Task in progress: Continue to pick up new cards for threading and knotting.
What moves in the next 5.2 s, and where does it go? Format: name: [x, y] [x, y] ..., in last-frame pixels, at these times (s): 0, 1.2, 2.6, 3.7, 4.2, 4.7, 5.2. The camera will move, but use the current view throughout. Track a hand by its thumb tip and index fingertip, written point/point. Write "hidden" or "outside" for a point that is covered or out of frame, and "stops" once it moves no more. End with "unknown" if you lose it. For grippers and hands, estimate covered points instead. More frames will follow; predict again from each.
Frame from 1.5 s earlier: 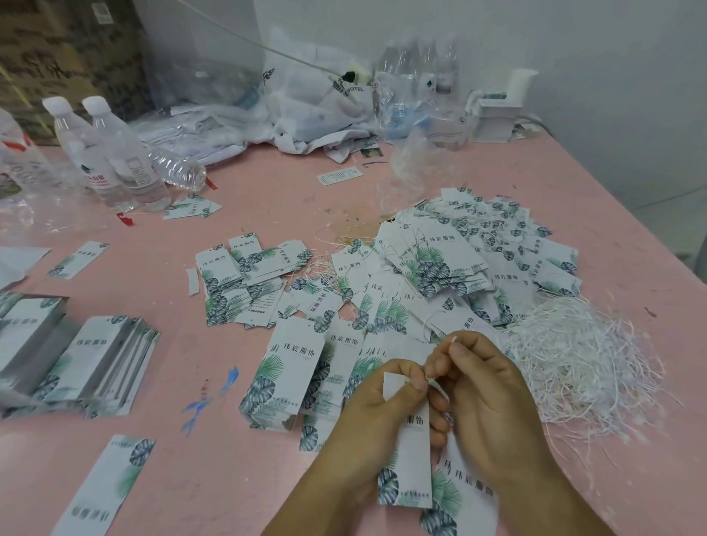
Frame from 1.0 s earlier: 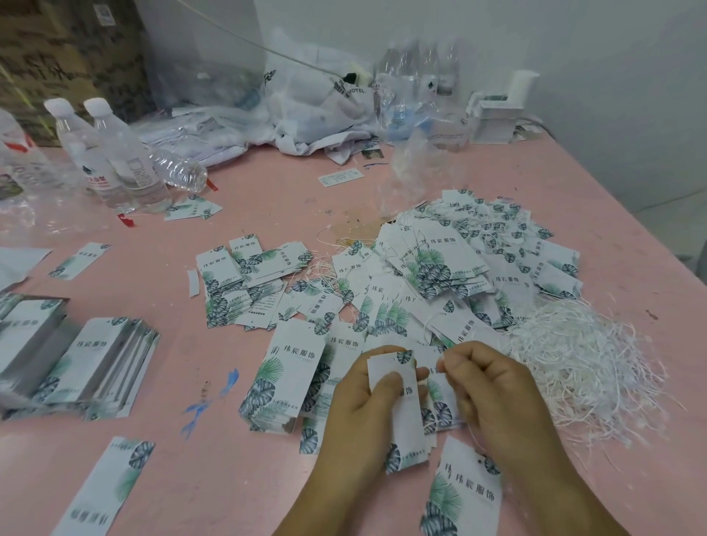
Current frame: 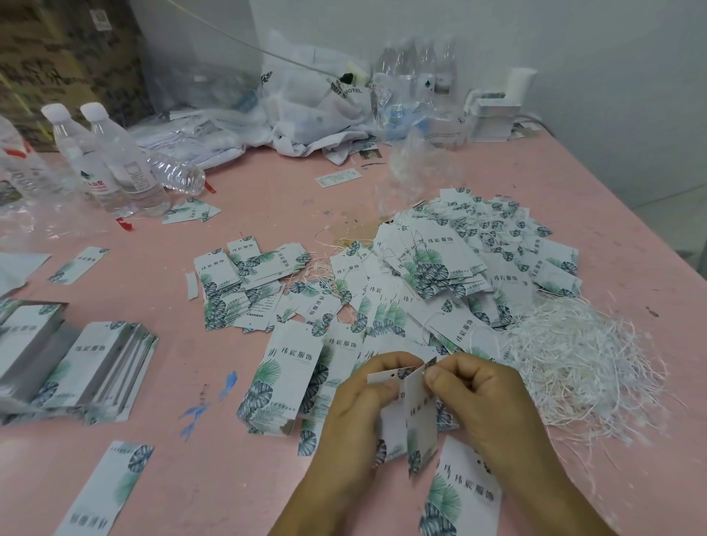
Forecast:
leaf-print paper hang tags (pair): [407, 418] [388, 411] [391, 404] [402, 392] [412, 405] [414, 407] [413, 389]
white tag string: [426, 370] [417, 388] [426, 362] [422, 367] [439, 364] [424, 360] [409, 363]
single leaf-print paper card: [464, 494] [464, 498] [452, 504] stops
left hand: [404, 393]/[418, 368] [413, 391]/[401, 366] [404, 386]/[393, 363] [410, 380]/[419, 372] unknown
right hand: [421, 371]/[417, 384] [423, 381]/[422, 400] [412, 376]/[413, 374] [410, 380]/[418, 394] [415, 375]/[421, 374] [428, 368]/[410, 364] [473, 356]/[445, 351]

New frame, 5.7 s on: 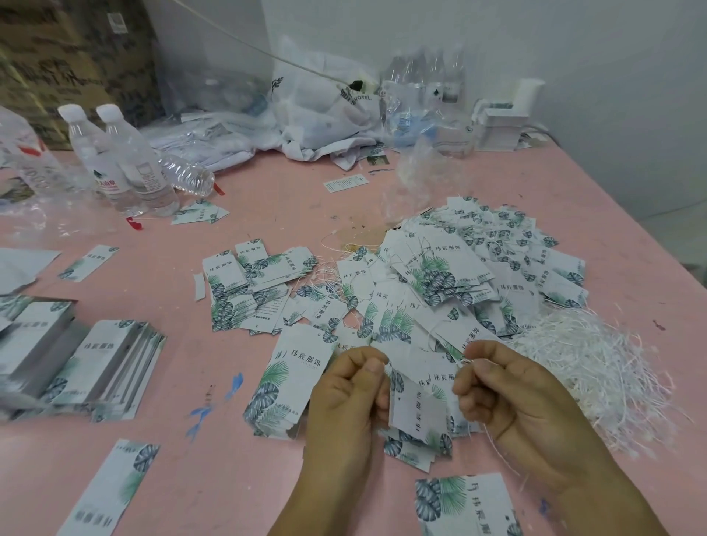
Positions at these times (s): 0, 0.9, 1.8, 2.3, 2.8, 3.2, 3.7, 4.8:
leaf-print paper hang tags (pair): [419, 412] [433, 422] [423, 427] [421, 427] [421, 429] [421, 428] [421, 426] [430, 391]
white tag string: [433, 376] [429, 387] [422, 386] [420, 387] [419, 386] [419, 383] [419, 387] hidden
left hand: [381, 358]/[384, 364] [417, 392]/[414, 370] [413, 385]/[422, 389] [412, 382]/[422, 391] [416, 380]/[421, 388] [419, 385]/[420, 389] [412, 383]/[419, 388] [413, 389]/[425, 390]
right hand: [474, 371]/[459, 360] [441, 388]/[431, 370] [422, 387]/[422, 380] [420, 386]/[421, 371] [418, 385]/[420, 380] [420, 388]/[415, 380] [423, 389]/[412, 374] [429, 390]/[411, 366]

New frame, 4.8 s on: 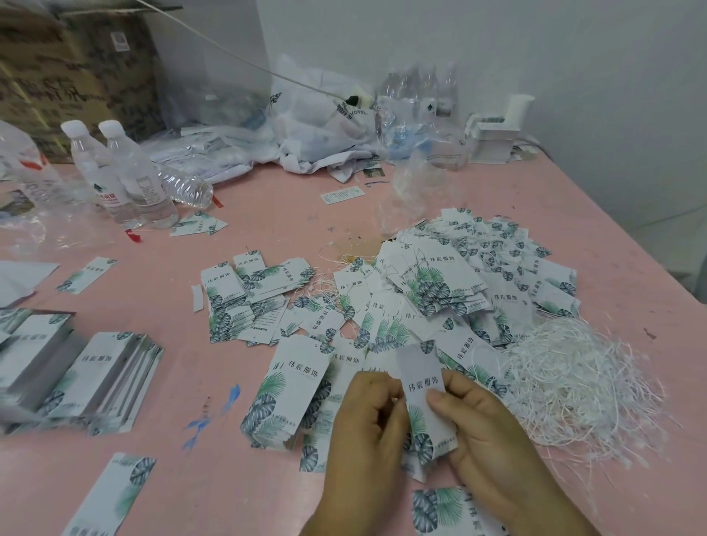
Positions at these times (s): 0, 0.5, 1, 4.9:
leaf-print paper hang tags (pair): [425, 401] [457, 283] [375, 314] [375, 314]
left hand: [408, 399]/[420, 400] [386, 385]/[393, 379] [401, 402]/[388, 372] unknown
right hand: [425, 400]/[406, 376] [458, 277]/[448, 265] [425, 394]/[432, 372] unknown

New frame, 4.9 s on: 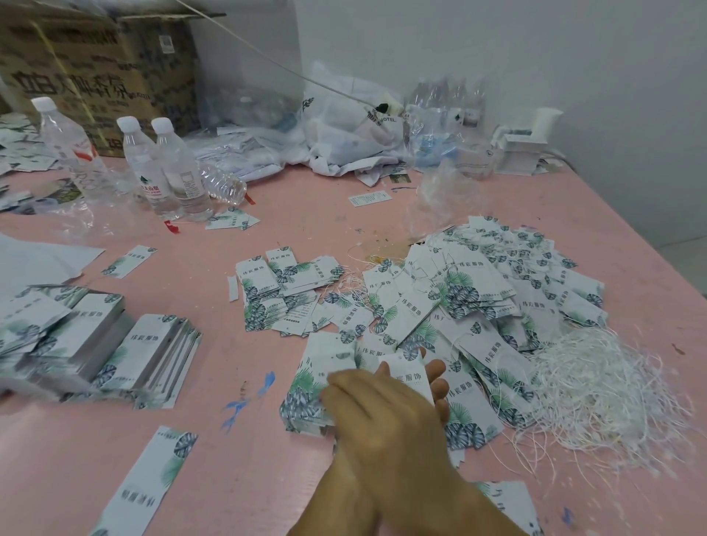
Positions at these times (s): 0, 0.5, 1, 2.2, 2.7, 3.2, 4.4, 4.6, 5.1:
leaf-print paper hang tags (pair): hidden hidden hidden [432, 445] [433, 450] [427, 445] [421, 437] [428, 438] [437, 423]
white tag string: hidden hidden hidden [461, 385] [462, 398] [455, 404] [539, 386] [518, 371] [452, 394]

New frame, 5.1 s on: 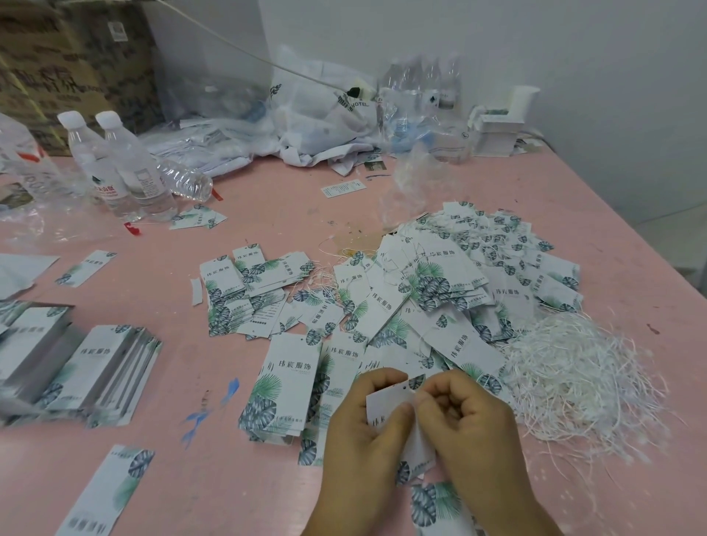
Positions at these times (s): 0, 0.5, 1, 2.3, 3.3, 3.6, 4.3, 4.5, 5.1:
leaf-print paper hang tags (pair): [402, 425] [411, 431] [408, 436] [402, 434] [399, 439] [402, 438] [418, 416] [416, 411] [413, 422]
white tag string: [418, 393] [425, 387] [423, 393] [409, 393] [404, 392] [411, 387] [425, 388] [414, 384] [442, 385]
left hand: [409, 408]/[412, 385] [420, 421]/[425, 390] [416, 408]/[410, 382] [405, 397]/[385, 374] [392, 393]/[399, 413] [395, 394]/[406, 406] [373, 379]/[380, 388] [354, 367]/[360, 372] [371, 367]/[371, 379]
right hand: [412, 401]/[414, 398] [418, 402]/[421, 405] [419, 410]/[421, 413] [418, 392]/[421, 381] [400, 408]/[402, 408] [410, 403]/[410, 395] [451, 380]/[436, 375] [460, 382]/[445, 382] [516, 391]/[472, 354]

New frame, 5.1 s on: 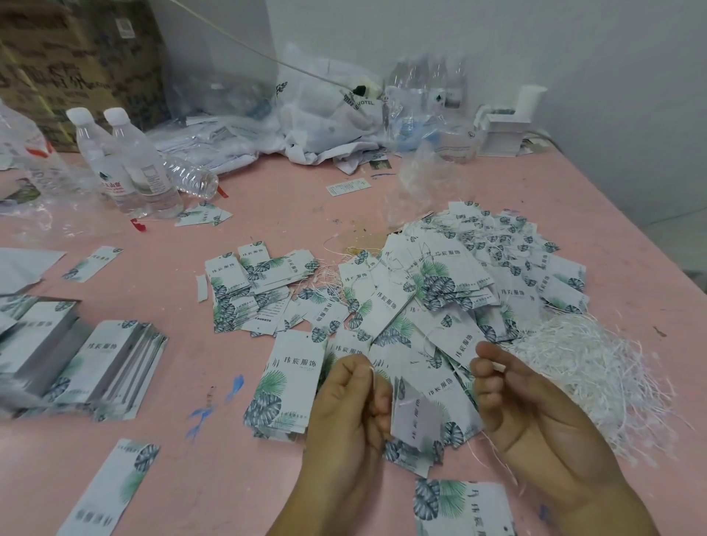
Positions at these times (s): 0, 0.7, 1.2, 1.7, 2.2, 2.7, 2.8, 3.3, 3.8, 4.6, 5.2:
leaf-print paper hang tags (pair): [418, 421] [430, 435] [437, 461] [442, 466] [436, 469] [436, 469] [436, 470] [439, 472] [440, 460] [449, 432] [445, 386]
white tag string: [447, 385] [426, 395] [422, 412] [426, 415] [424, 416] [424, 416] [423, 417] [429, 419] [426, 412] [383, 371] hidden
left hand: [376, 365]/[376, 377] [412, 395]/[407, 389] [420, 403]/[421, 405] [423, 408]/[424, 410] [419, 410]/[423, 420] [419, 410]/[420, 420] [421, 409]/[421, 422] [427, 406]/[426, 418] [424, 406]/[421, 411] [365, 361]/[363, 363] [423, 405]/[425, 390]
right hand: [522, 391]/[478, 354] [453, 418]/[439, 391] [437, 415]/[437, 397] [429, 412]/[432, 401] [434, 411]/[428, 398] [433, 408]/[428, 396] [429, 411]/[423, 399] [431, 415]/[425, 406] [425, 418]/[431, 385] [437, 423]/[424, 397] [445, 377]/[434, 363]

